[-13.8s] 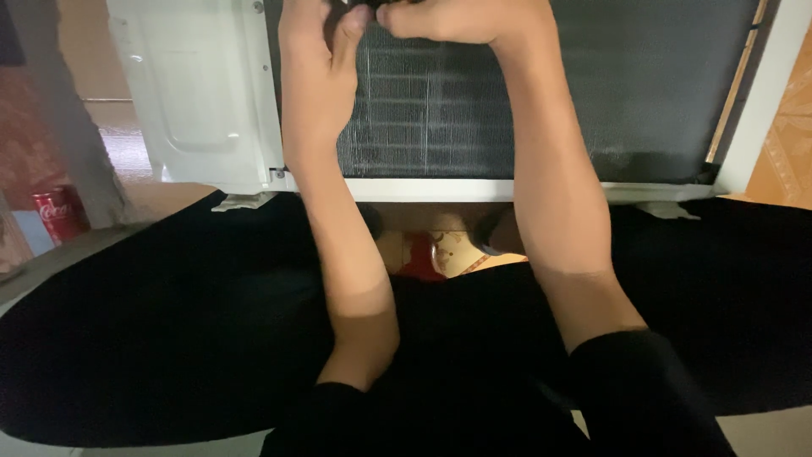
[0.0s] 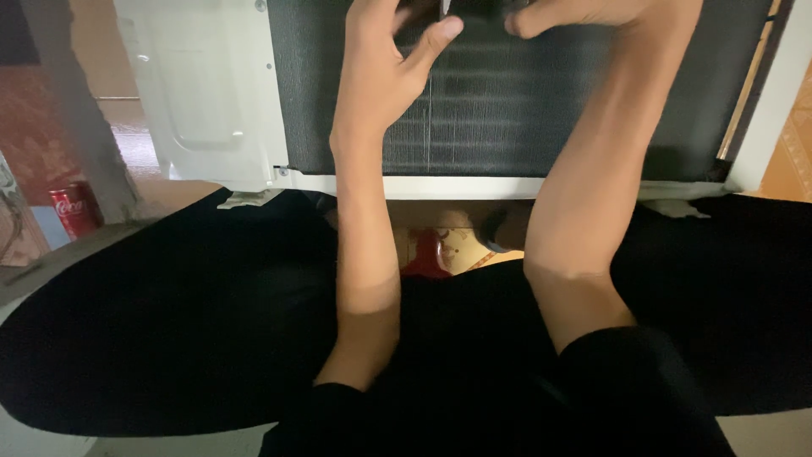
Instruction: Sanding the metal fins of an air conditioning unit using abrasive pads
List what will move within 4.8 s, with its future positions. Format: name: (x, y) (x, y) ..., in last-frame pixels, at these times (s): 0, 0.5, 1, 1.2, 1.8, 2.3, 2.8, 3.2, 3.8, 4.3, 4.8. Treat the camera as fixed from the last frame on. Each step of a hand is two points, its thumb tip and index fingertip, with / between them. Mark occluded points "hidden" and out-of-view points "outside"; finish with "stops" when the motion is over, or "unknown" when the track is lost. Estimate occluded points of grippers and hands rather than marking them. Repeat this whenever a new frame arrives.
gray abrasive pad with white backing: (443, 9) (448, 5) (445, 15) (447, 10) (368, 114) (378, 116) (381, 115) (389, 121) (395, 129) (402, 142) (409, 140)
dark gray abrasive pad: hidden hidden (540, 14) (562, 18) (584, 120) (585, 120) (595, 124) (592, 122) (585, 124) (585, 138) (556, 144)
left hand: (463, 28)/outside (468, 33)/outside (465, 37)/outside (472, 49)/outside (400, 107)/(356, 60) (399, 107)/(376, 62) (399, 104)/(386, 65) (414, 122)/(400, 79) (412, 123)/(408, 78) (421, 130)/(422, 89) (428, 124)/(429, 88)

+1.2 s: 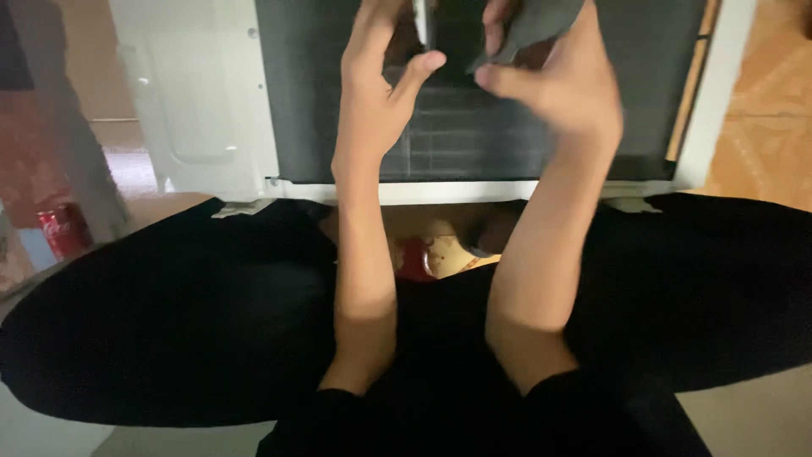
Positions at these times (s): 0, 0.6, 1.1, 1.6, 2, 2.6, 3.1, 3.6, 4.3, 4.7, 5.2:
gray abrasive pad with white backing: (424, 22) (353, 119) (363, 121) (365, 120) (373, 125) (379, 133) (386, 144) (393, 143) (396, 137) stops
dark gray abrasive pad: (530, 28) (555, 122) (557, 122) (566, 125) (564, 123) (557, 125) (557, 138) (531, 144) (531, 145) (526, 140) (523, 144)
left hand: (448, 57)/outside (384, 112)/(341, 69) (383, 112)/(359, 71) (382, 110)/(368, 73) (398, 126)/(382, 86) (396, 127)/(390, 85) (404, 133)/(403, 95) (411, 127)/(410, 94) (410, 129)/(407, 94) (410, 135)/(399, 83) (405, 141)/(401, 84)
right hand: (485, 81)/(501, 16) (536, 102)/(546, 86) (511, 118)/(518, 88) (515, 113)/(523, 89) (517, 114)/(524, 92) (515, 115)/(520, 93) (502, 130)/(507, 109) (484, 136)/(495, 115) (481, 131)/(487, 112) (472, 127)/(488, 109) (462, 143)/(486, 112)

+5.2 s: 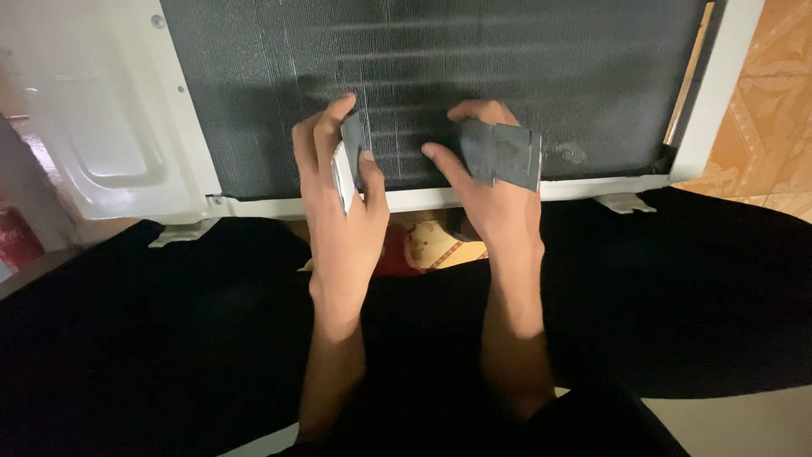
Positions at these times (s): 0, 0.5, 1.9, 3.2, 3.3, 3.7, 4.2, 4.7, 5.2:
gray abrasive pad with white backing: (348, 157) (353, 160) (353, 169) (346, 168) (349, 163) (351, 163) (364, 159) (353, 163) (356, 165)
dark gray abrasive pad: (500, 154) (484, 156) (484, 162) (490, 174) (478, 167) (477, 171) (470, 168) (469, 171) (475, 177)
left hand: (363, 161)/(350, 99) (367, 159)/(352, 101) (368, 164)/(359, 113) (369, 161)/(357, 106) (372, 157)/(358, 104) (372, 157)/(358, 106) (373, 159)/(361, 106) stops
right hand: (431, 153)/(456, 117) (451, 142)/(450, 117) (447, 153)/(443, 127) (441, 151)/(435, 129) (438, 152)/(432, 129) (435, 155)/(432, 130) (435, 152)/(431, 127) (433, 155)/(427, 132) (429, 156)/(423, 136)

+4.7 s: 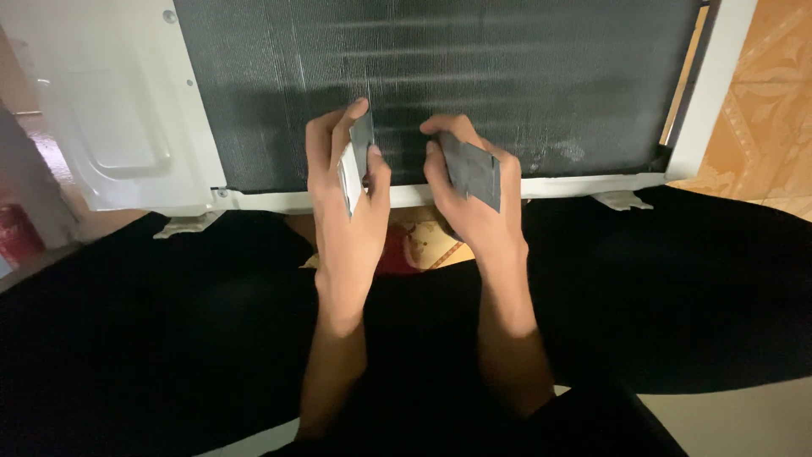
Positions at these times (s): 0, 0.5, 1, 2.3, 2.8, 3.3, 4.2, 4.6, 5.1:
gray abrasive pad with white backing: (355, 160) (358, 162) (366, 160) (365, 156) (366, 160) (374, 165) stops
dark gray abrasive pad: (469, 169) (475, 175) (461, 169) (453, 165) (455, 166) (462, 166) (473, 165) (466, 157) (492, 150)
left hand: (375, 155)/(365, 102) (378, 154)/(368, 101) (381, 158)/(369, 104) (381, 164)/(368, 94) (384, 166)/(372, 108) (385, 164)/(376, 113) (385, 151)/(392, 108) (398, 146)/(390, 100) (414, 154)/(390, 98)
right hand: (434, 153)/(428, 130) (430, 154)/(424, 134) (430, 151)/(424, 128) (421, 152)/(421, 124) (418, 152)/(411, 124) (418, 150)/(412, 128) (426, 138)/(415, 123) (434, 135)/(425, 116) (447, 128)/(440, 109)

